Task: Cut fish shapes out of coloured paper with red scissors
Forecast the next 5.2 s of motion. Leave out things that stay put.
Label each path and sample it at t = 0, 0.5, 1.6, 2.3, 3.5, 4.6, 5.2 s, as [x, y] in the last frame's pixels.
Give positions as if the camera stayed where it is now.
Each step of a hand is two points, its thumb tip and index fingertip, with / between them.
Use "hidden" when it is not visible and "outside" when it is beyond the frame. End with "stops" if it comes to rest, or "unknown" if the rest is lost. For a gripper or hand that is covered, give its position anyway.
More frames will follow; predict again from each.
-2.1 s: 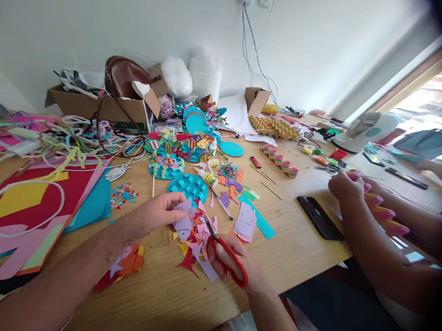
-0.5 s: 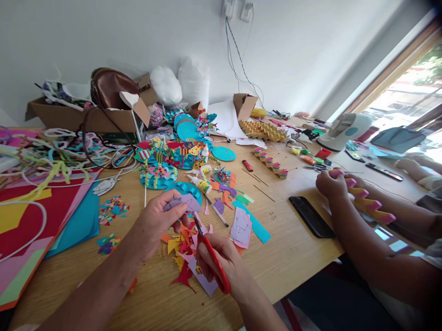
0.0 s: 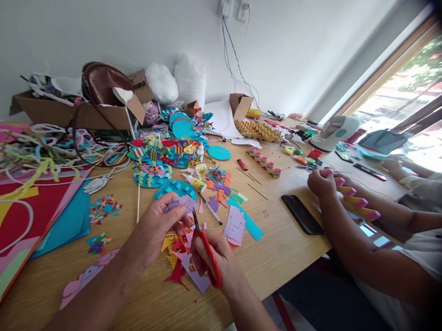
red-handled scissors: [204, 243] [204, 244] [207, 238] [210, 243] [213, 249] stops
lilac paper with fish outline: [184, 204] [184, 203] [189, 204] [189, 208] [190, 214] stops
left hand: [192, 206]/[184, 213] [190, 205]/[181, 212] [198, 205]/[191, 209] [196, 209]/[191, 213] [196, 216]/[191, 218] stops
right hand: [193, 234]/[196, 259] [193, 236]/[194, 260] [197, 231]/[194, 252] [198, 234]/[204, 258] [197, 248]/[214, 264] stops

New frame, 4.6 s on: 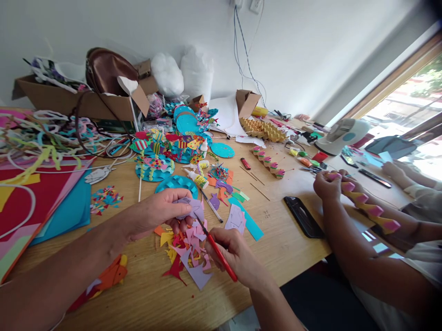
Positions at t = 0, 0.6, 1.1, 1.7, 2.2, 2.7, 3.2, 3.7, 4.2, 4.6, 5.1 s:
red-handled scissors: [213, 246] [213, 245] [212, 241] [215, 244] [215, 244] [211, 245] [212, 247] [213, 250] [211, 253] [208, 253] [224, 228]
lilac paper with fish outline: [194, 209] [195, 209] [198, 212] [203, 216] [202, 219] [197, 222] [197, 226] [195, 231] [190, 237] [182, 237] [179, 232]
left hand: [198, 210]/[193, 214] [198, 212]/[194, 213] [206, 211]/[199, 214] [209, 214]/[211, 215] [210, 217]/[211, 218] [207, 214]/[206, 221] [209, 219]/[200, 228] [211, 226]/[204, 235] [206, 232]/[201, 239] [198, 234]/[196, 242] [193, 228]/[183, 231]
right hand: [200, 242]/[216, 259] [199, 243]/[215, 258] [204, 235]/[199, 253] [207, 232]/[200, 253] [207, 234]/[202, 256] [204, 236]/[203, 258] [204, 238]/[204, 262] [203, 241]/[206, 263] [203, 245]/[206, 269] [199, 245]/[202, 269] [205, 239]/[211, 235]

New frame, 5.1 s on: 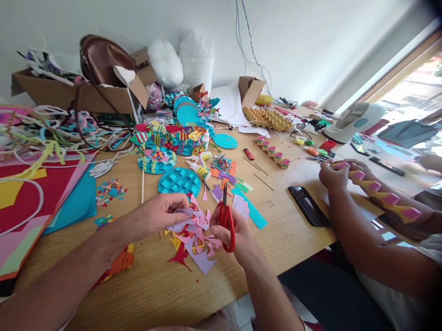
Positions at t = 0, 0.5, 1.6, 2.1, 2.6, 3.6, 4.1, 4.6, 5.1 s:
red-handled scissors: [226, 216] [217, 199] [212, 177] [195, 216] [198, 215] [201, 218] [203, 219] [207, 222] [209, 225]
lilac paper with fish outline: [181, 221] [191, 214] [182, 172] [170, 166] [173, 169] [178, 172] [179, 173] [182, 177] [185, 182]
left hand: [195, 217]/[186, 219] [198, 221]/[193, 219] [189, 179]/[187, 184] [180, 172]/[182, 175] [184, 176]/[184, 179] [188, 180]/[188, 182] [189, 181]/[189, 185] [191, 185]/[191, 189] [193, 192]/[190, 198]
right hand: [207, 227]/[214, 224] [197, 212]/[208, 206] [194, 180]/[200, 181] [182, 207]/[191, 225] [184, 206]/[194, 225] [188, 211]/[199, 227] [189, 212]/[202, 229] [194, 217]/[206, 234] [194, 223]/[209, 239]

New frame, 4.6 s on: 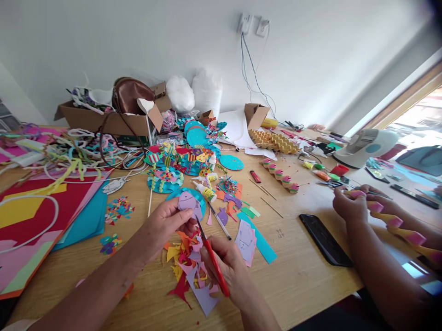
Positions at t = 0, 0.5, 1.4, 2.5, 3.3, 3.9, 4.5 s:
red-handled scissors: [211, 252] [213, 256] [214, 259] [215, 261] [220, 261] stops
lilac paper with fish outline: [189, 203] [191, 208] [195, 214] [195, 219] [204, 225] [206, 228] [206, 230]
left hand: [197, 212]/[196, 215] [198, 219]/[195, 224] [201, 222]/[197, 229] [202, 218]/[191, 225] [214, 226]/[203, 229] [215, 228]/[208, 232] [212, 229]/[207, 236]
right hand: [198, 245]/[210, 266] [198, 252]/[212, 272] [201, 255]/[218, 275] [202, 260]/[217, 276] [211, 253]/[208, 273] [213, 254]/[209, 272] [215, 254]/[214, 275]

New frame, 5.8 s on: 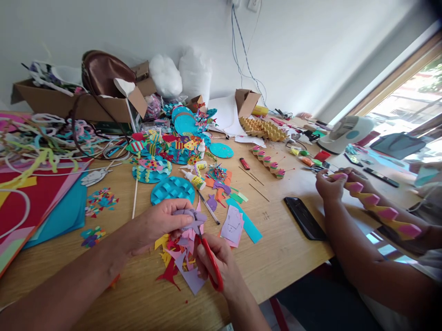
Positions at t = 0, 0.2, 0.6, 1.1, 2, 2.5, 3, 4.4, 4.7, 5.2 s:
red-handled scissors: [208, 250] [208, 250] [207, 250] [208, 249] [207, 250] [208, 250] [209, 251] [191, 195] [197, 190] [199, 190]
lilac paper with fish outline: [191, 221] [191, 221] [190, 222] [196, 223] [194, 227] [197, 228] [198, 230] [172, 215] [175, 197] [178, 198]
left hand: [198, 220]/[192, 223] [198, 221]/[192, 224] [196, 214]/[190, 225] [203, 217]/[193, 223] [202, 220]/[191, 229] [202, 219]/[195, 230] [204, 221]/[195, 231] [175, 206]/[173, 206] [146, 159]/[146, 169] [141, 163]/[140, 173]
right hand: [198, 242]/[202, 264] [193, 241]/[203, 265] [190, 243]/[203, 263] [198, 240]/[193, 258] [197, 241]/[192, 260] [198, 241]/[192, 260] [200, 243]/[197, 264] [170, 209]/[182, 204] [180, 195]/[188, 192] [182, 196]/[190, 195]

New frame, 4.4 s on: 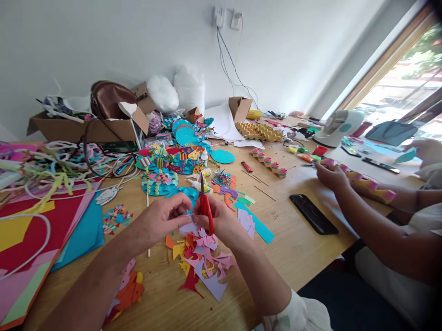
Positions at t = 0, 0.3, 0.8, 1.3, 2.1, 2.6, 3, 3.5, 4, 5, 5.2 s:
red-handled scissors: [204, 203] [207, 198] [209, 197] [210, 199] [207, 202] [206, 203] [217, 200] [219, 202] [215, 200] [219, 203] [216, 204]
lilac paper with fish outline: [189, 223] [188, 207] [191, 207] [189, 204] [188, 206] [190, 201] [194, 207] [192, 209] [193, 216] [186, 206] [187, 209]
left hand: [191, 215]/[189, 215] [163, 175]/[164, 184] [160, 179]/[160, 188] [193, 203]/[189, 202] [192, 195]/[190, 200] [197, 198]/[193, 203] [203, 205]/[194, 212] [202, 208]/[195, 214] [201, 216]/[195, 225] [193, 216]/[194, 217] [195, 216]/[193, 221]
right hand: [188, 218]/[197, 213] [193, 204]/[199, 201] [194, 205]/[201, 204] [195, 204]/[201, 202] [192, 209]/[198, 206] [189, 210]/[196, 207] [202, 205]/[206, 201] [201, 210]/[207, 204] [196, 209]/[205, 205] [199, 214]/[207, 210] [196, 215]/[205, 211]

